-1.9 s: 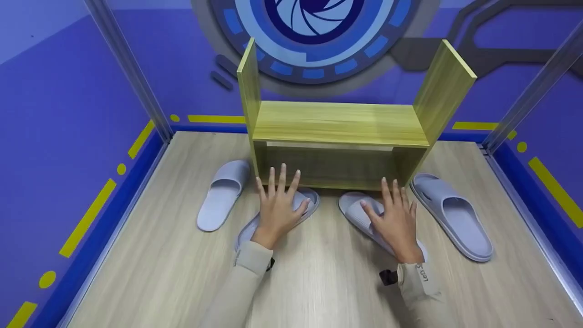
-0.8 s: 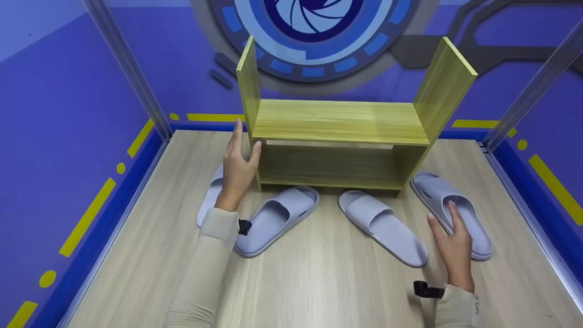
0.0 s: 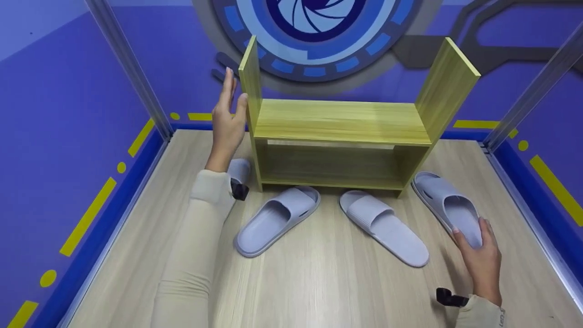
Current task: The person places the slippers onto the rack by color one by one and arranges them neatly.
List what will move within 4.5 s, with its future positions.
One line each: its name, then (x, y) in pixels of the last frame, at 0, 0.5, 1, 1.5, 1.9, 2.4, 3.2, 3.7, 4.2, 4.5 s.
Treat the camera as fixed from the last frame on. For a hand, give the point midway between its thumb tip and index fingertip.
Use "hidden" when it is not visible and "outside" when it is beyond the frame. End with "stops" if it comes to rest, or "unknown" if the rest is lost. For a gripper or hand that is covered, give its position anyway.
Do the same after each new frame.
gray-blue thick-soled slipper: (453, 213) (453, 213) (453, 213) (452, 214) (452, 217) (453, 222) (453, 230) (450, 237) (441, 233) (434, 229)
left hand: (241, 86) (248, 71) stops
right hand: (473, 228) (480, 238) (479, 236) (478, 241) (474, 245) (477, 249) (480, 259) (481, 269) (476, 264) (470, 260)

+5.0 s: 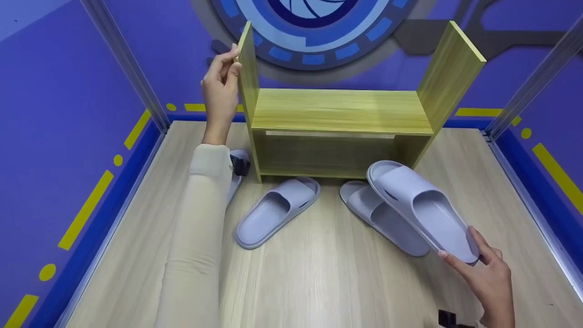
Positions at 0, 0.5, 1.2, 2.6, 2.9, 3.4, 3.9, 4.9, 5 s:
gray-blue thick-soled slipper: (423, 210) (412, 196) (409, 179) (394, 149) (386, 146) (375, 142) (372, 135) (369, 126) (369, 125)
right hand: (460, 242) (451, 228) (450, 214) (424, 187) (416, 186) (406, 182) (397, 174) (389, 164) (388, 162)

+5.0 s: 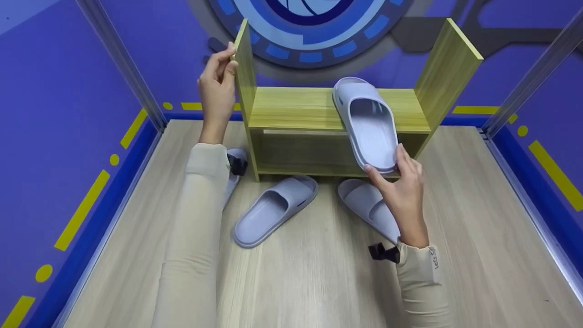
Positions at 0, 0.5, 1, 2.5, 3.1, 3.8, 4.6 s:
gray-blue thick-soled slipper: (367, 123) (364, 116) (364, 109) stops
left hand: (241, 60) (241, 59) (241, 59) (241, 60) (243, 74) (248, 132) (261, 191)
right hand: (386, 160) (381, 151) (377, 142) (374, 134) (383, 127) (435, 94) (476, 66)

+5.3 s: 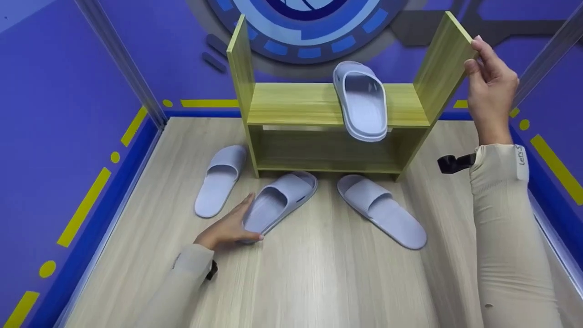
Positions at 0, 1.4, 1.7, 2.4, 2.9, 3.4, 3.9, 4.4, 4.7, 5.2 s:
gray-blue thick-soled slipper: (275, 206) (277, 203) (276, 203) (281, 211) (281, 211) (283, 209) (282, 197) (281, 184) (281, 174) (283, 162)
left hand: (261, 217) (257, 221) (256, 219) (254, 222) (257, 226) (256, 221) (253, 212) (249, 201) (246, 194) (249, 185)

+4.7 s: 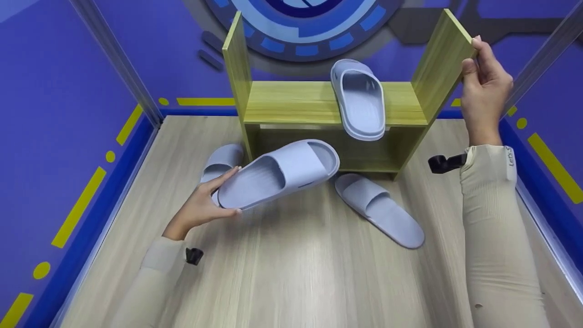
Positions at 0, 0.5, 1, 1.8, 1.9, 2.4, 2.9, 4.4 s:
gray-blue thick-soled slipper: (278, 174) (280, 162) (279, 146) (287, 132) (288, 130) (294, 123) (298, 122) (309, 107)
left hand: (243, 194) (245, 185) (247, 175) (263, 163) (265, 161) (274, 149) (279, 151) (304, 136)

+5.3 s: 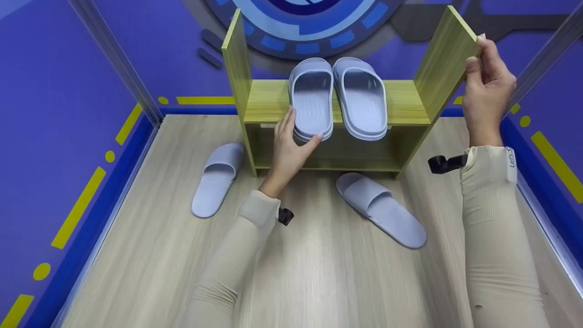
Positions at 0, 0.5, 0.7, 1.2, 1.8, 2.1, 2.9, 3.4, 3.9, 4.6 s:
left hand: (311, 126) (310, 125) (309, 125) (305, 133) (279, 155) (253, 166) (220, 186) (217, 195) (214, 201) (206, 203)

